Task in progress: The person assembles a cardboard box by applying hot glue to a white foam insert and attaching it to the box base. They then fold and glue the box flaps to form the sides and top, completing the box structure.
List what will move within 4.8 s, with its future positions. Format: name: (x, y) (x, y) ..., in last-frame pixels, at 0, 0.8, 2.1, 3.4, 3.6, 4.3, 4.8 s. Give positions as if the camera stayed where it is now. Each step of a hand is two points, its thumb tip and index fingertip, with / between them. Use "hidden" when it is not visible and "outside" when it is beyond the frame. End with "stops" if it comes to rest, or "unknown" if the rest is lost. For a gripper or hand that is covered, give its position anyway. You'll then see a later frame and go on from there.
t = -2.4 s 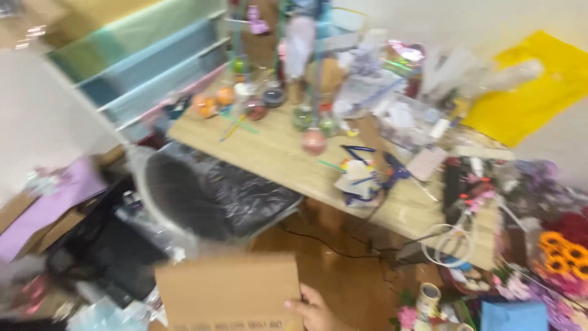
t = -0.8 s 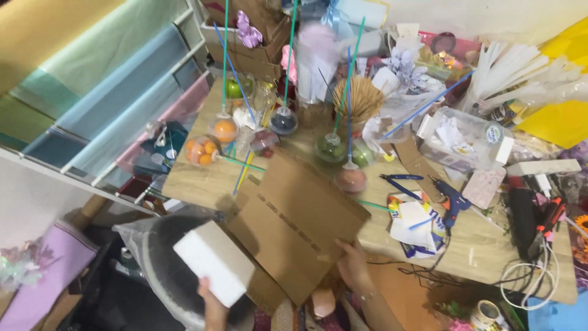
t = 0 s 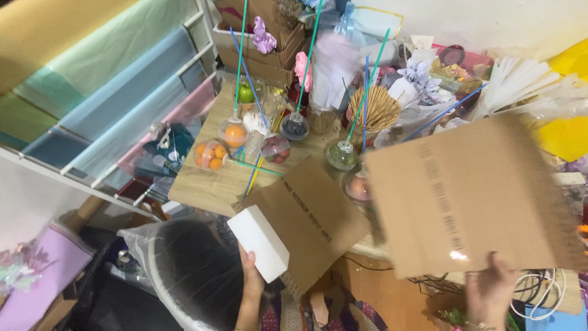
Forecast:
white foam block: (259, 243) (277, 236) (384, 207) (358, 240) (362, 239) (411, 226) (418, 249)
brown cardboard sheet printed MANGO: (303, 223) (311, 220) (323, 212) (298, 233) (309, 232) (309, 236) (316, 234)
brown cardboard sheet printed LYCHEE: (464, 198) (459, 165) stops
left hand: (250, 253)/(245, 228) (274, 240)/(256, 226) (319, 249)/(322, 223) (309, 265)/(322, 250) (320, 268)/(332, 247) (279, 228)/(263, 229) (309, 236)/(280, 224)
right hand: (486, 252)/(499, 245) (372, 201)/(366, 200) (367, 183)/(362, 185) (369, 212)/(360, 202) (363, 231)/(372, 196) (434, 204)/(405, 206) (419, 225)/(399, 233)

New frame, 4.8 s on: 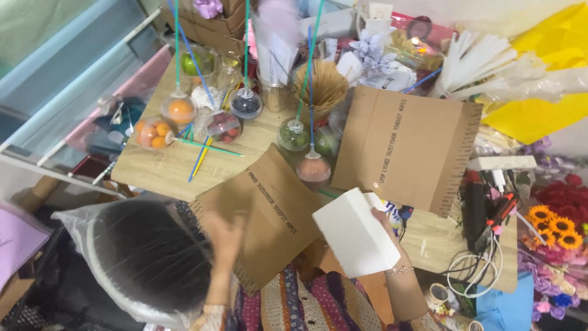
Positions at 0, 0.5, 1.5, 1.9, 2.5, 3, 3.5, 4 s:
white foam block: (356, 233) (316, 215) (327, 190) (322, 188) (323, 189) (319, 190) stops
brown cardboard sheet printed MANGO: (264, 216) (251, 208) stops
blue hot glue gun: hidden hidden (492, 252) (371, 251) (367, 252) (365, 249) (369, 244) (377, 241)
left hand: (249, 219)/(222, 206) (290, 208)/(287, 196) (319, 214)/(300, 184) (302, 217)/(293, 192) (299, 218)/(292, 190) (296, 218)/(289, 192) (293, 218)/(287, 192) (292, 221)/(288, 192)
right hand: (357, 210)/(341, 217) (416, 223)/(415, 224) (462, 261)/(466, 252) (362, 268)/(360, 245) (364, 260)/(354, 250) (365, 261)/(362, 254) (371, 258)/(361, 247) (375, 251)/(367, 244)

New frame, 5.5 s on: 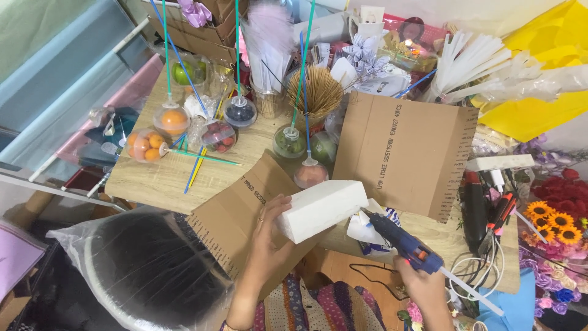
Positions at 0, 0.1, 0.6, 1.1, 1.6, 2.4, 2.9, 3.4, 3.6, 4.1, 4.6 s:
white foam block: (323, 210) (323, 209) (325, 211) (298, 197) (280, 196) (259, 200) (267, 196) (263, 199) (262, 198) (279, 200) (299, 205)
blue hot glue gun: (406, 245) (407, 245) (409, 246) (454, 248) (426, 242) (435, 242) (461, 264) (408, 227) (427, 229) (423, 225) (415, 224)
left hand: (297, 234)/(291, 207) (296, 233)/(291, 207) (296, 234)/(293, 206) (283, 229)/(262, 202) (268, 227)/(243, 204) (242, 229)/(221, 209) (245, 222)/(229, 202) (241, 225)/(224, 205) (241, 224)/(226, 205) (254, 223)/(237, 205) (271, 223)/(260, 210)
right hand: (395, 255)/(404, 265) (398, 257)/(404, 264) (399, 259)/(403, 266) (436, 256)/(443, 248) (416, 249)/(421, 246) (427, 257)/(437, 263) (455, 279)/(465, 283) (410, 242)/(416, 242) (419, 241)/(423, 246) (411, 238)/(423, 246) (350, 230)/(351, 201)

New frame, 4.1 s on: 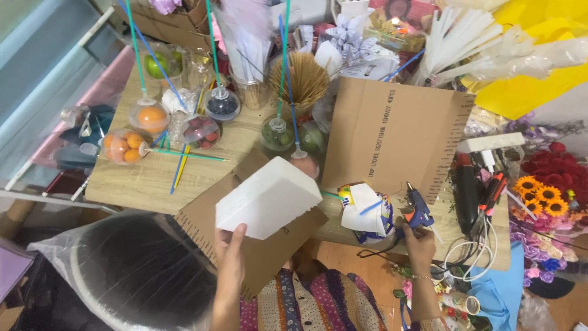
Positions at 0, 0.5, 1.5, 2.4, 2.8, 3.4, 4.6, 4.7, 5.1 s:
white foam block: (268, 199) (290, 201) (287, 226) (283, 181) (296, 180) (303, 180) (309, 173) (308, 177) (305, 181)
brown cardboard sheet printed MANGO: (255, 230) (255, 230) (255, 230) (194, 182) (216, 212) (219, 211) (226, 197) (221, 198) (214, 198)
left hand: (243, 225)/(225, 206) (262, 223)/(250, 209) (246, 234)/(241, 216) (212, 245)/(191, 221) (239, 248)/(229, 226) (251, 238)/(242, 221) (265, 233)/(261, 210) (277, 239)/(256, 214) (259, 217)/(260, 211)
right hand: (405, 224)/(417, 231) (344, 224)/(343, 193) (311, 219)/(295, 213) (308, 186)/(289, 172) (319, 188)/(306, 167) (322, 190)/(312, 166) (327, 186)/(320, 167) (325, 187)/(318, 165) (324, 189)/(317, 163)

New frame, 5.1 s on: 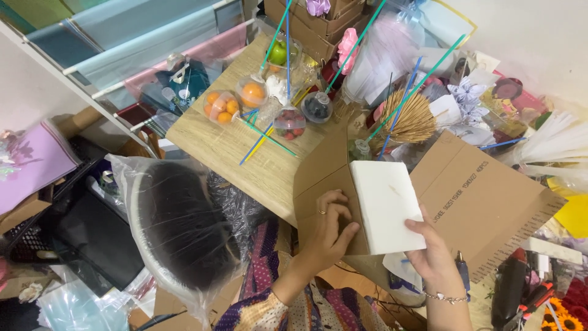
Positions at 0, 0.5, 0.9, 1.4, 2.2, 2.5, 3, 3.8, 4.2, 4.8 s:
white foam block: (387, 208) (376, 220) (377, 217) (375, 216) (376, 214) (375, 213) (300, 232) (271, 260) (307, 213) (377, 231)
brown cardboard sheet printed MANGO: (326, 188) (319, 195) (318, 194) (318, 191) (327, 180) (335, 162) (314, 165) (339, 216) (376, 202) (484, 176)
left hand: (352, 222)/(349, 217) (334, 205)/(335, 180) (334, 199)/(330, 170) (332, 202)/(327, 172) (330, 205)/(324, 171) (331, 197)/(331, 167) (306, 213)/(253, 169) (266, 209)/(263, 174) (337, 222)/(331, 135) (379, 251)/(338, 148)
right hand: (407, 223)/(402, 197) (396, 214)/(391, 190) (390, 202)/(394, 184) (387, 198)/(390, 185) (386, 196)/(393, 176) (394, 201)/(400, 181) (312, 249)/(325, 198) (315, 274)/(301, 237) (351, 262)/(349, 220) (432, 280)/(434, 292)

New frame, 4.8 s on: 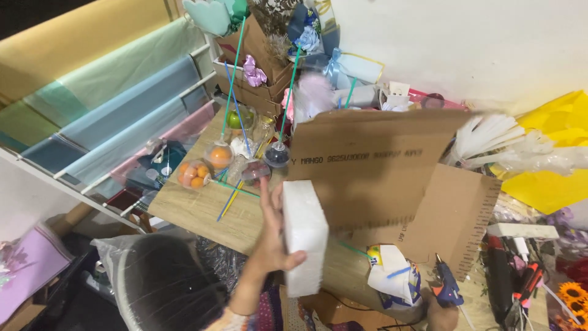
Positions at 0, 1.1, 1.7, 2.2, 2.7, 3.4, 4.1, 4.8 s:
white foam block: (305, 237) (332, 257) (330, 249) (328, 241) (327, 239) (333, 238) (284, 242) (266, 249)
brown cardboard sheet printed MANGO: (372, 173) (395, 216) (393, 205) (388, 196) (380, 194) (384, 197) (327, 189) (301, 188)
blue hot glue gun: (446, 284) (408, 250) (407, 259) (415, 267) (419, 274) (426, 289) (461, 310) (439, 274)
left hand: (307, 253)/(262, 179) (337, 299)/(318, 210) (338, 287)/(312, 212) (338, 278)/(312, 200) (333, 274)/(307, 196) (340, 270)/(315, 195) (296, 239)/(256, 180) (272, 233)/(230, 191)
right hand: (426, 291)/(433, 304) (407, 268)/(399, 257) (406, 279)/(396, 273) (410, 284)/(406, 282) (412, 291)/(412, 293) (425, 311)/(431, 311) (454, 318)/(455, 313) (432, 286)/(442, 290)

